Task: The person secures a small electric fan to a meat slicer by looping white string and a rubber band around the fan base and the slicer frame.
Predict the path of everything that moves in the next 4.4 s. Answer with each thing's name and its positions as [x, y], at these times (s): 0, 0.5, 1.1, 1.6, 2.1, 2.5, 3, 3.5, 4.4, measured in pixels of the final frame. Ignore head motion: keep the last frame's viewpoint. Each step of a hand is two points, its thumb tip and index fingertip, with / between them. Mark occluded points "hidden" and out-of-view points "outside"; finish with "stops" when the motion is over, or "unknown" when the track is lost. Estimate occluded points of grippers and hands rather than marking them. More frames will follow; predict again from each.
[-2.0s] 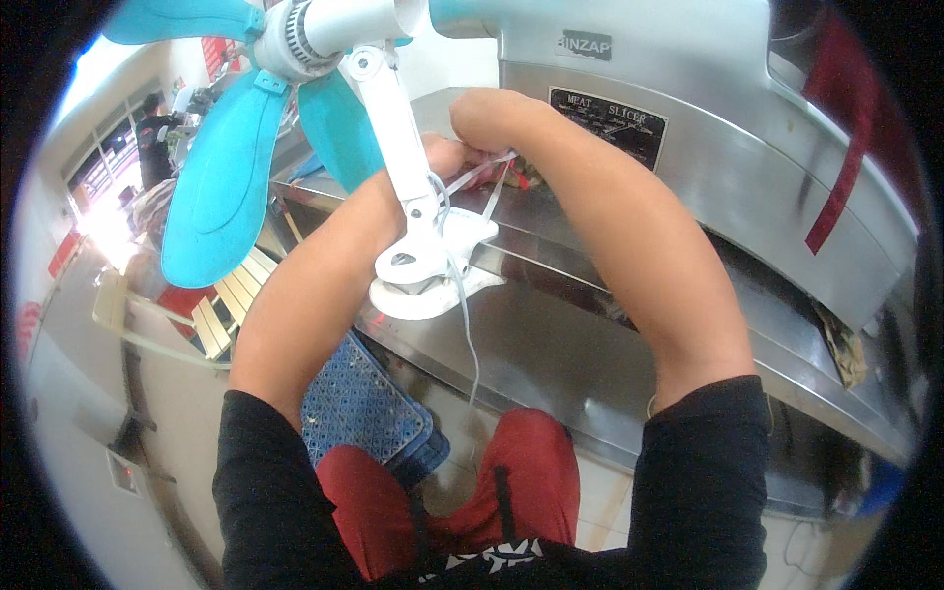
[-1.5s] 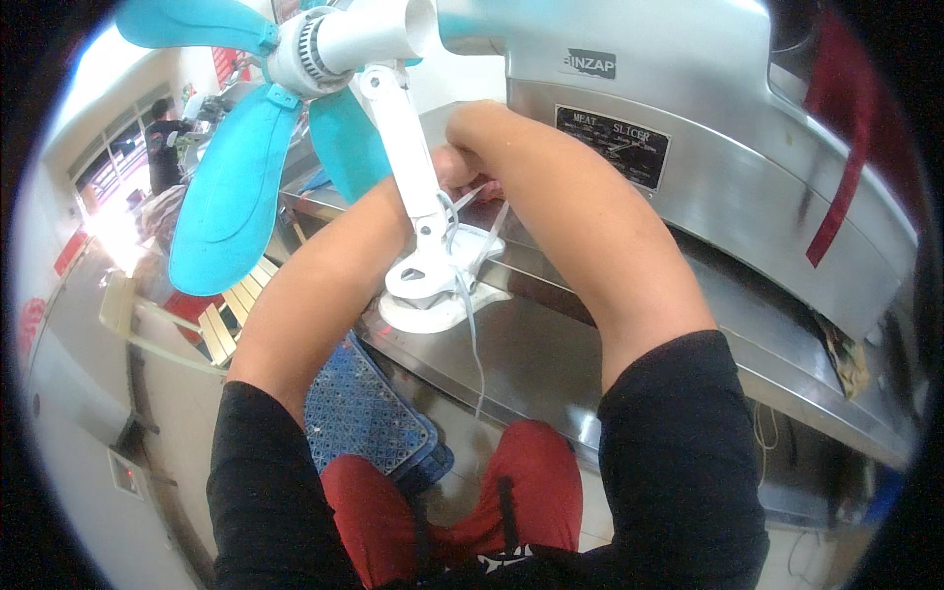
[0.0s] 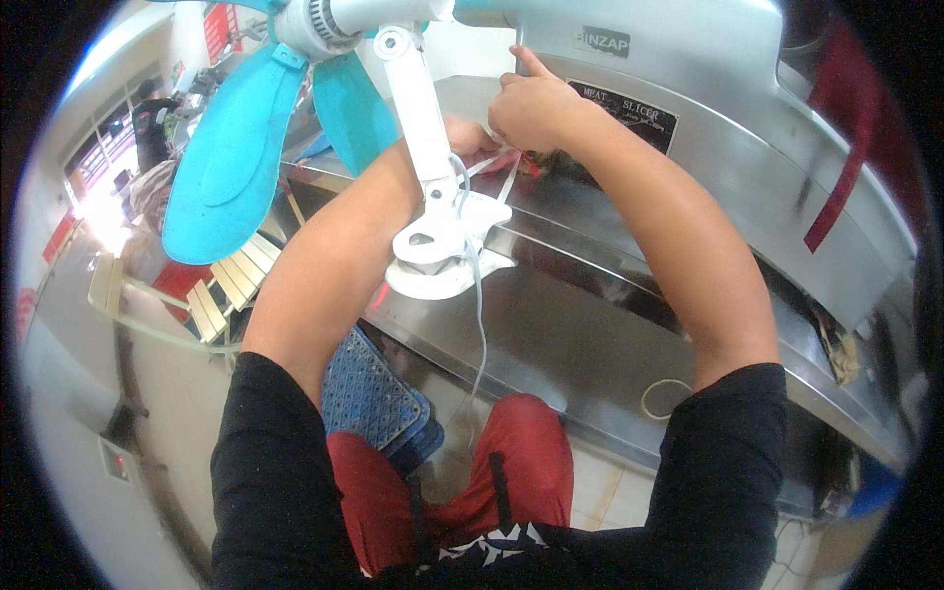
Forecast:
left hand: [502, 136]/[511, 138] [487, 155]/[475, 173] [480, 158]/[481, 170] [488, 140]/[485, 152] [488, 141]/[490, 147] [484, 146]/[485, 152] [487, 142]/[491, 150] [478, 143]/[473, 156] [490, 166]/[482, 176]
right hand: [519, 130]/[523, 136] [508, 133]/[505, 133] [511, 148]/[504, 153] [497, 135]/[502, 140] [497, 139]/[487, 143] [495, 141]/[485, 136] [497, 135]/[494, 132] [497, 143]/[499, 141] [523, 163]/[522, 164]

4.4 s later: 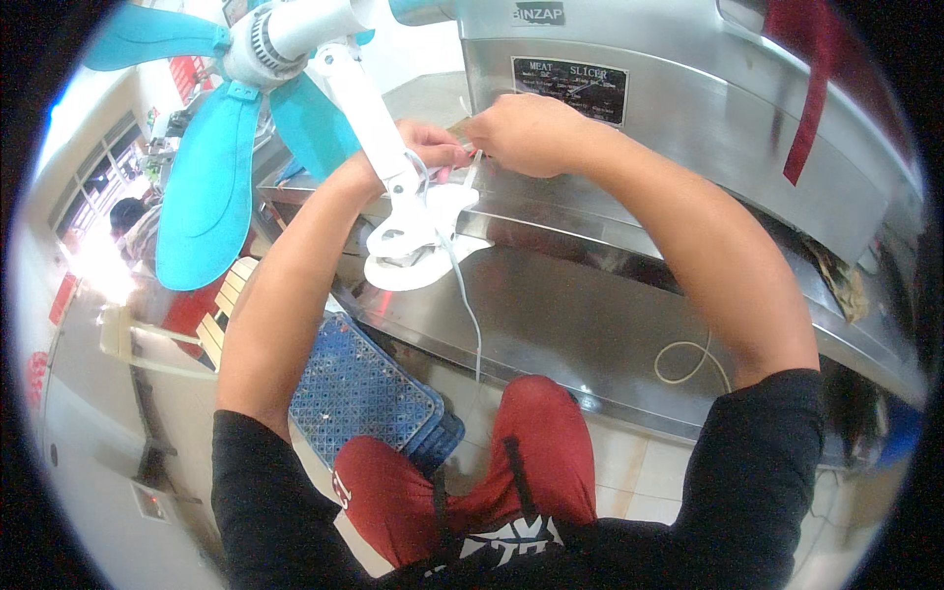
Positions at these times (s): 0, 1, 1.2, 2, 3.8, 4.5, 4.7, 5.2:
white string: [474, 162] [456, 166] [461, 168] [449, 159] [478, 138] [451, 184] [446, 186] [447, 173]
left hand: [463, 156]/[458, 166] [461, 147]/[467, 152] [467, 146]/[470, 147] [414, 177]/[422, 168] [436, 176]/[417, 190] [440, 190]/[432, 187] [436, 187]/[429, 184] [445, 189]/[438, 175]
right hand: [493, 147]/[493, 149] [461, 166]/[481, 160] [469, 150]/[480, 155] [459, 168]/[482, 159] [465, 145]/[447, 171] [471, 182]/[460, 176] [466, 192]/[457, 184] [467, 177]/[457, 168]

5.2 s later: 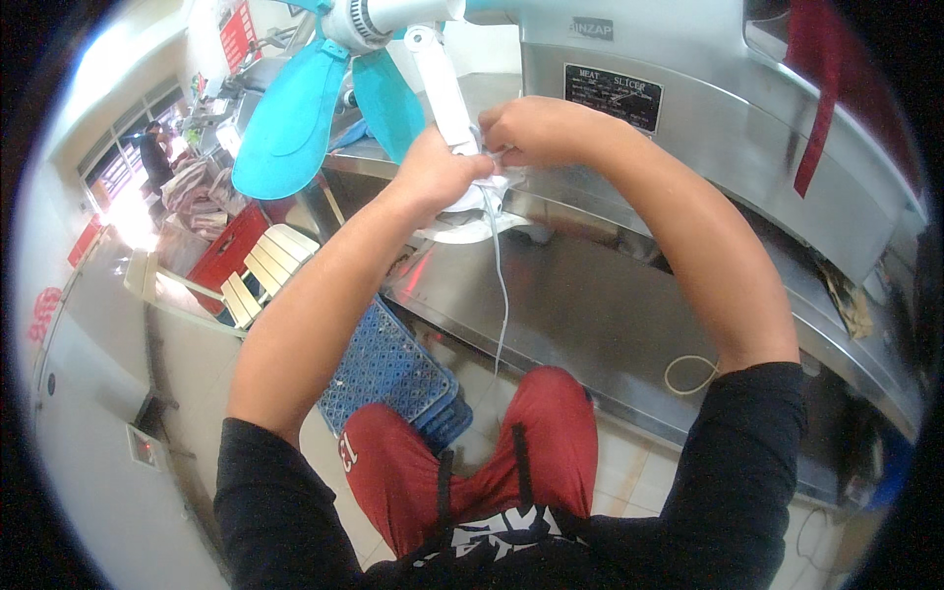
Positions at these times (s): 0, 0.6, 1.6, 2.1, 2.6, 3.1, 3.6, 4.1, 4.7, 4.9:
right hand: [513, 162]/[505, 153] [526, 153]/[517, 146] [521, 106]/[519, 154] [511, 100]/[523, 130] [510, 163]/[524, 165] [508, 157]/[514, 158] [496, 145]/[516, 152] [500, 150]/[500, 145] [526, 175]/[532, 180] [511, 167]/[516, 179]

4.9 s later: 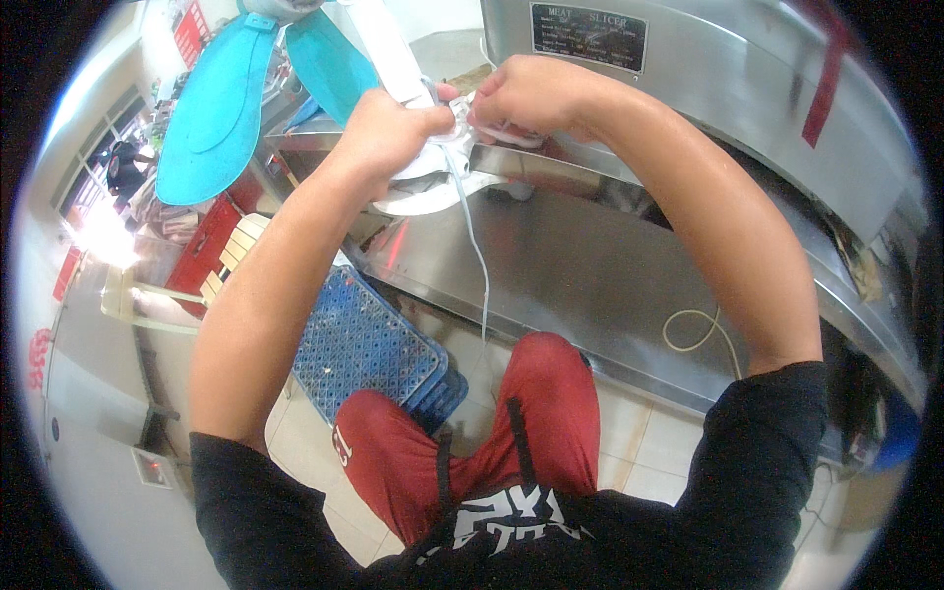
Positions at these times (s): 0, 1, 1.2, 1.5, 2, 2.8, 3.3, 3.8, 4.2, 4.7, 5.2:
white string: [466, 112] [465, 112] [465, 116] [468, 108] [469, 126] [469, 150] [466, 130] [473, 127] [479, 108] [479, 101] [468, 109]
right hand: [476, 119]/[484, 132] [470, 108]/[470, 106] [467, 91]/[468, 86] [455, 99]/[453, 92] [462, 99]/[470, 87] [460, 111]/[469, 110] [469, 115]/[464, 103] [473, 106]/[471, 80] [478, 109]/[475, 105] [501, 56]/[501, 82] [476, 22]/[487, 50]

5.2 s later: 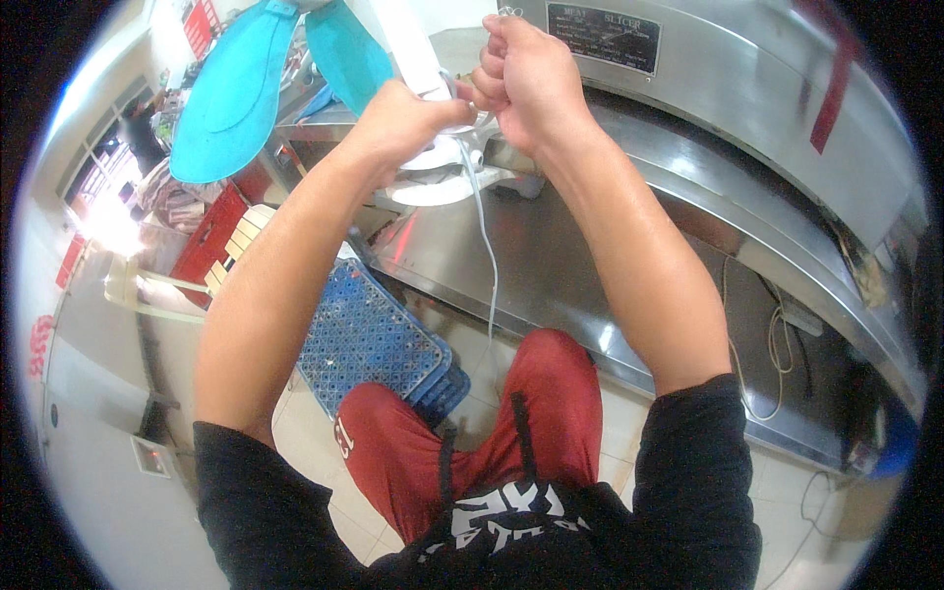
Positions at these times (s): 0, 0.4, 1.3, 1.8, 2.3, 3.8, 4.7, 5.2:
white string: [481, 106] [478, 112] [453, 87] [467, 79] [457, 84] [481, 175] [481, 199] [463, 166]
left hand: [474, 110]/[471, 106] [469, 109]/[458, 114] [467, 114]/[459, 101] [468, 113]/[458, 103] [468, 115]/[457, 107] [469, 145]/[461, 145] [468, 163]/[464, 141] [477, 155]/[462, 161]
right hand: [491, 19]/[501, 48] [484, 86]/[487, 112] [472, 103]/[472, 97] [483, 116]/[481, 102] [467, 102]/[463, 107] [500, 174]/[508, 177] [480, 198]/[490, 243] [428, 180]/[457, 198]

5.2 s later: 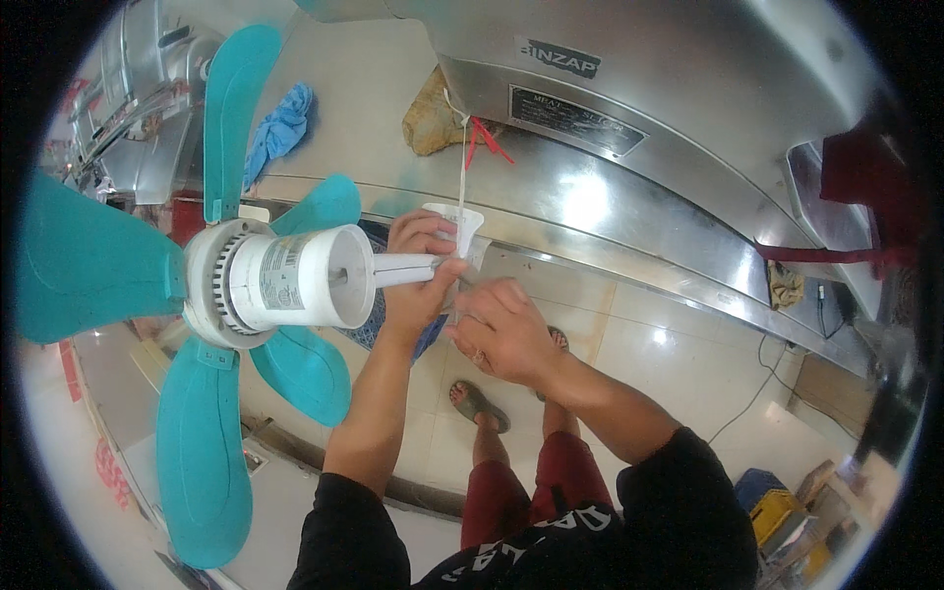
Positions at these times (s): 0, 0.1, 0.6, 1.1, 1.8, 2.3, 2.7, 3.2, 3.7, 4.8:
white string: [459, 273] [458, 263] [458, 273] [462, 274] [466, 300] [466, 236] [466, 236] [466, 236] hidden hidden
grey fan power cord: [485, 283] [485, 283] [485, 283] [485, 283] [485, 283] [485, 283] [485, 283] [485, 283] [485, 283] [487, 303]
left hand: [467, 260]/[450, 250] [460, 269]/[448, 252] [439, 282]/[449, 250] [439, 296]/[451, 252] [446, 280]/[429, 241] [454, 286]/[410, 255] [446, 282]/[397, 256] [510, 423]/[499, 406] [541, 411]/[554, 399] [542, 322]/[541, 319]
right hand: [451, 328]/[472, 327] [453, 326]/[474, 327] [505, 279]/[491, 309] [494, 283]/[482, 311] [512, 287]/[498, 311] [532, 315]/[578, 264] [337, 436]/[257, 323] [559, 401]/[559, 383] [577, 309]/[580, 302] [563, 325]/[542, 331]

